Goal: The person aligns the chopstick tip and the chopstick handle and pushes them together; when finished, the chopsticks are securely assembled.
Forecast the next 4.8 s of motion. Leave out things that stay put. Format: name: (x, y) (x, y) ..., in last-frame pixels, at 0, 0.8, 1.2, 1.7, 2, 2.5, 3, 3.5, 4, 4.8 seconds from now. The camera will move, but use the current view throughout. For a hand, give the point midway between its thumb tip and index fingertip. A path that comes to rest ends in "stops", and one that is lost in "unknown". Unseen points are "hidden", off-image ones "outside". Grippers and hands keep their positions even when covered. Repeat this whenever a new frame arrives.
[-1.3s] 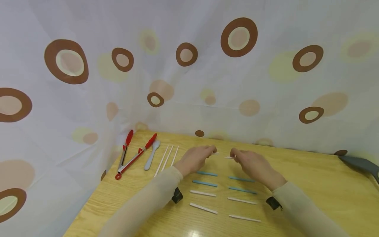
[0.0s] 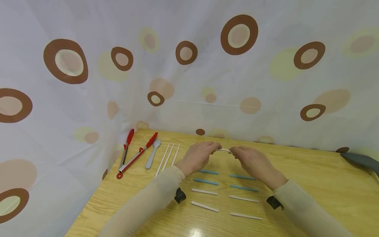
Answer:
white chopstick handle: (213, 149) (214, 153) (214, 155) (213, 155) (212, 155) (211, 158) (201, 158) (183, 169) (179, 170) (178, 171)
white chopstick tip: (233, 153) (233, 154) (232, 156) (230, 156) (228, 157) (228, 159) (215, 146) (192, 149) (186, 152) (184, 153)
left hand: (219, 150) (219, 153) (218, 154) (216, 154) (218, 155) (221, 160) (211, 155) (192, 156) (186, 157) (186, 158)
right hand: (235, 153) (238, 155) (236, 156) (233, 157) (233, 158) (230, 158) (227, 152) (234, 163) (238, 171) (239, 175)

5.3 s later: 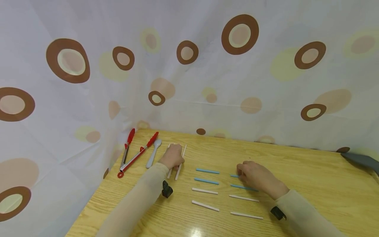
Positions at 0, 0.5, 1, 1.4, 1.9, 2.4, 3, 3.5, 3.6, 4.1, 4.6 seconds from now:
blue chopstick handle: (207, 171) (207, 171) (207, 171) (208, 172) (208, 170) (210, 159) (210, 150) (213, 153) stops
blue chopstick tip: (242, 176) (243, 176) (241, 169) (239, 167) (237, 166) (237, 160) (235, 156) stops
left hand: (186, 157) (189, 157) (208, 161) (214, 166) (212, 168) (214, 158) (217, 150) (220, 153) stops
right hand: (241, 174) (243, 174) (240, 167) (238, 166) (237, 166) (237, 160) (235, 154) (234, 153) (234, 153) (234, 156) (236, 158)

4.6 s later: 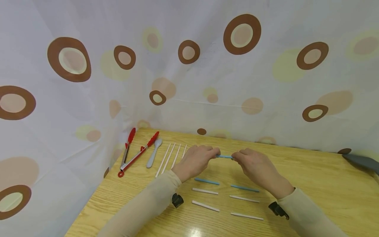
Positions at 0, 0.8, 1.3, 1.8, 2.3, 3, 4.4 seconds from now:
blue chopstick handle: (214, 156) (214, 157) (213, 156) (213, 154) (212, 156) (212, 161) (186, 171)
blue chopstick tip: (234, 157) (234, 160) (232, 158) (232, 156) (231, 158) (229, 162) (194, 151)
left hand: (220, 156) (221, 157) (220, 155) (222, 154) (220, 155) (221, 163) (194, 156)
right hand: (237, 158) (236, 160) (235, 158) (234, 156) (232, 158) (230, 162) (240, 184)

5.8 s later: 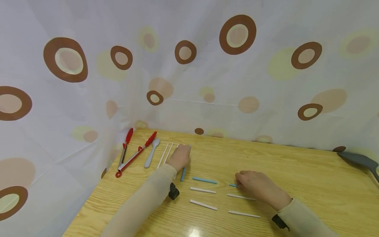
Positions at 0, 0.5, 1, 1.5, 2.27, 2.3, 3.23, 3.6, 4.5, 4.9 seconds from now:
blue chopstick handle: (204, 180) (204, 180) (205, 180) (206, 176) (212, 158) (213, 158) stops
blue chopstick tip: (242, 187) (239, 178) (238, 178) (239, 173) (237, 162) stops
left hand: (192, 155) (213, 172) (212, 178) (212, 174) (219, 158) stops
right hand: (241, 184) (241, 175) (237, 175) (239, 173) (238, 162) stops

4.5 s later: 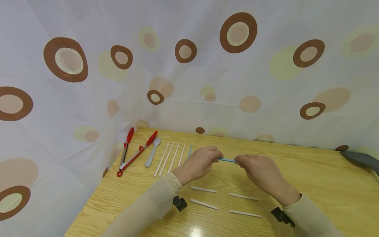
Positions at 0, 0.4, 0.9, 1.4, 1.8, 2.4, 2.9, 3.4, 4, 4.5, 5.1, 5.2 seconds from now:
blue chopstick handle: (216, 159) (216, 159) (216, 160) (217, 165) (212, 165) (199, 171) (193, 172) (193, 172) (193, 172) (193, 170) (194, 167) hidden
blue chopstick tip: (237, 162) (237, 161) (236, 163) (238, 165) (230, 158) (209, 151) (199, 152) stops
white chopstick tip: (242, 196) (242, 196) (242, 196) (242, 196) (242, 196) (242, 196) (242, 196) (242, 197) (243, 197) (242, 188) (242, 184) (241, 184)
left hand: (223, 159) (223, 158) (222, 160) (228, 166) (223, 163) (207, 159) (198, 159) (198, 159) (199, 160) (215, 173) (211, 186) (212, 183)
right hand: (238, 161) (239, 162) (238, 162) (239, 165) (235, 160) (242, 180) (242, 193) (241, 194) (241, 193) (243, 184) stops

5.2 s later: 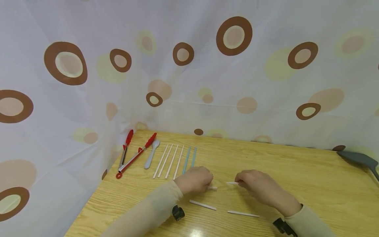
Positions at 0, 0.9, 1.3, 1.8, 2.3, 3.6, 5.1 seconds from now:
white chopstick handle: (205, 188) (212, 165) (212, 165) (213, 165) (212, 166) (209, 168) (200, 172)
white chopstick tip: (239, 184) (236, 168) (236, 168) (235, 167) (233, 168) (225, 153) (204, 154)
left hand: (211, 184) (218, 165) (218, 165) (220, 164) (218, 164) (218, 164) (205, 162)
right hand: (239, 182) (236, 167) (236, 167) (236, 168) (235, 167) (229, 166) (241, 210)

